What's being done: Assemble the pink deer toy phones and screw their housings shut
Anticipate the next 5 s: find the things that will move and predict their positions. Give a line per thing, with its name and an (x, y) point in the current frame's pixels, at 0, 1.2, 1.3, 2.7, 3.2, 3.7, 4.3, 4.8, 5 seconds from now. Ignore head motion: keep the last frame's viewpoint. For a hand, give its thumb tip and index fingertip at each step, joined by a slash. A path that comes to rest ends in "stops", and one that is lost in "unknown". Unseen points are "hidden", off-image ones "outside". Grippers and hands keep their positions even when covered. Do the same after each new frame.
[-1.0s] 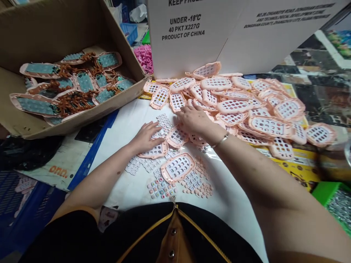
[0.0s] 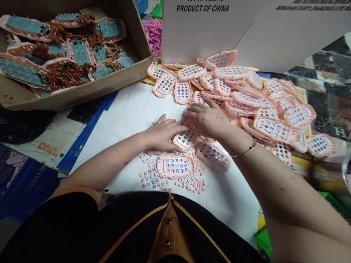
pink toy phone front shell: (213, 156) (213, 156) (213, 156) (204, 149) (214, 147) (175, 179) (186, 194) (199, 172) (187, 165)
pink toy phone front shell: (175, 166) (175, 166) (175, 166) (178, 161) (185, 173) (179, 171) (172, 169) stops
pink toy phone front shell: (186, 137) (169, 107) (171, 110) stops
pink toy phone front shell: hidden hidden (215, 128) (233, 132) stops
left hand: (182, 150)/(189, 130) (166, 115)/(158, 100) (163, 127)/(158, 109) (174, 177)/(171, 153) (196, 184)/(192, 158) (170, 162)/(196, 181) (199, 179)/(216, 191) (228, 218)/(210, 152) (191, 161)/(208, 159)
right hand: (191, 117)/(185, 119) (206, 104)/(201, 104) (216, 101)/(210, 100) (210, 167)/(216, 152) (216, 164)/(220, 162) (201, 198)/(192, 191) (215, 202)/(202, 187) (189, 191)/(190, 167) (216, 182)/(215, 170)

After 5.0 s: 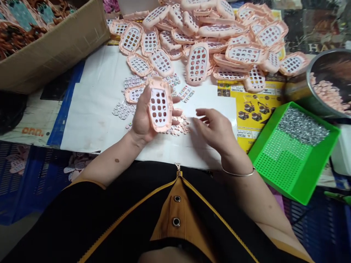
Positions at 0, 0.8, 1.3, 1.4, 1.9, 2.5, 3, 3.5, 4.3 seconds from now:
pink toy phone front shell: (160, 106) (162, 114) (164, 115) (164, 115) (159, 111) (157, 110) (152, 107) (153, 107) (161, 112)
white keypad button sheet: (186, 93) (186, 93) (186, 93) (186, 93) (186, 93) (186, 93) (185, 93) (186, 94) (160, 105)
left hand: (149, 82)/(174, 90) (147, 96)/(176, 106) (170, 140)/(171, 94) (170, 141)/(170, 94) (163, 123)/(163, 89) (145, 101)/(163, 95) (135, 88)/(159, 89) (138, 89)/(161, 91) (146, 101)/(177, 100)
right hand: (192, 118)/(192, 111) (174, 120)/(178, 117) (173, 122)/(179, 126) (172, 123)/(179, 126) (173, 128)/(171, 128) (192, 115)/(186, 102) (187, 91)/(189, 85) (184, 94)/(187, 87) (167, 122)/(156, 119)

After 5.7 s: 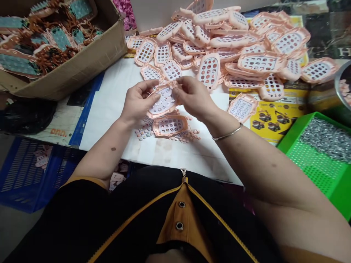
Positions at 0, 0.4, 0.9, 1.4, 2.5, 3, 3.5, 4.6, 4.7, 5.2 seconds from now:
pink toy phone front shell: (163, 101) (179, 118) (171, 115) (173, 114) (174, 120) (177, 123) (177, 123) (170, 122) stops
white keypad button sheet: hidden hidden hidden hidden hidden hidden hidden (174, 114) (168, 119) (170, 122)
left hand: (160, 92)/(159, 83) (166, 98)/(191, 111) (158, 100)/(184, 105) (168, 110)/(177, 104) (167, 117)/(180, 111) (169, 115)/(183, 113) (168, 114)/(183, 115) (158, 114)/(173, 113) (159, 116)/(174, 114) (158, 118)/(179, 114)
right hand: (169, 87)/(170, 83) (188, 97)/(184, 93) (192, 117)/(189, 120) (177, 129)/(174, 132) (208, 135)/(206, 132) (208, 133)/(200, 133) (189, 150)/(178, 142) (183, 119)/(178, 117) (178, 130)/(169, 127) (180, 149)/(167, 134)

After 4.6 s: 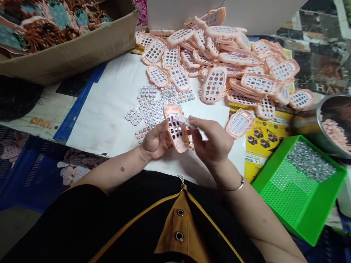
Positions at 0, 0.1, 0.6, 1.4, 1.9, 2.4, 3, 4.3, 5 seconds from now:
pink toy phone front shell: (177, 129) (175, 129) (176, 130) (245, 124) stops
pink toy phone front shell: hidden hidden hidden (176, 133) (189, 122) (177, 127) (182, 134) (169, 125) (172, 125)
white keypad button sheet: (180, 120) (175, 124) (177, 128) (245, 125) stops
left hand: (167, 119)/(180, 119) (168, 121)/(181, 120) (169, 123)/(187, 122) (172, 146)/(172, 123) (195, 129)/(186, 98) (183, 134)/(181, 114) (181, 146)/(191, 122) (170, 130)/(173, 121) (173, 131)/(176, 121)
right hand: (191, 127)/(188, 124) (185, 137)/(177, 134) (184, 157)/(173, 140) (192, 139)/(189, 120) (201, 123)/(194, 127) (198, 147)/(195, 143) (195, 151)/(188, 148) (184, 111)/(184, 108) (183, 108)/(187, 104)

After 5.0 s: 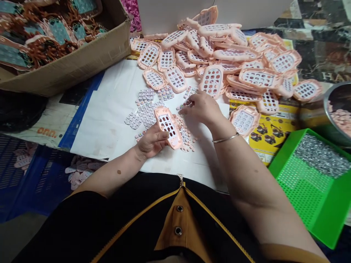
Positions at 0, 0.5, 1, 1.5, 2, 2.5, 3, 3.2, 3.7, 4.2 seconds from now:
pink toy phone front shell: (168, 127) (167, 132) (221, 108) (254, 118) stops
pink toy phone front shell: (212, 81) (212, 81) (212, 81) (212, 81) (212, 81) (208, 82) (169, 132) (169, 132) (168, 130) (165, 131)
white keypad button sheet: (184, 105) (166, 128) (220, 107) (253, 119) stops
left hand: (170, 134)/(174, 123) (169, 140)/(177, 125) (173, 139)/(180, 123) (161, 139)/(158, 121) (163, 142)/(159, 123) (183, 150)/(183, 122) (151, 108)/(186, 117) (153, 110)/(185, 117) (160, 112)/(176, 114) (155, 115)/(174, 116)
right hand: (182, 109)/(185, 105) (173, 142)/(162, 135) (214, 128)/(209, 116) (201, 121)/(203, 119) (178, 119)/(178, 115) (204, 88)/(218, 75) (183, 138)/(175, 142) (186, 141)/(175, 142) (200, 139)/(195, 136) (200, 143)/(196, 143)

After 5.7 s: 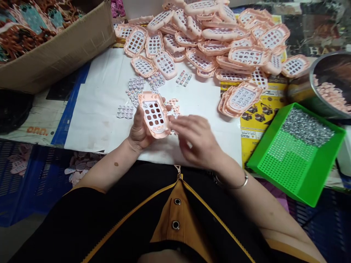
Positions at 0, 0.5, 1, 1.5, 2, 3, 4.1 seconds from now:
pink toy phone front shell: (154, 115) (157, 117) (156, 116) (158, 115) (162, 118) (161, 119) (240, 96)
white keypad button sheet: (184, 78) (181, 78) (182, 92) (188, 104) (163, 113) (160, 117) (240, 96)
left hand: (141, 100)/(164, 99) (143, 109)/(168, 102) (142, 106)/(166, 102) (145, 104)/(166, 102) (152, 111)/(169, 107) (148, 115)/(172, 109) (165, 135)/(166, 119)
right hand: (183, 133)/(169, 121) (175, 85)/(181, 77) (177, 95)/(180, 91) (185, 108)/(189, 103) (171, 121)/(161, 120) (162, 144)/(157, 128) (183, 110)/(182, 108)

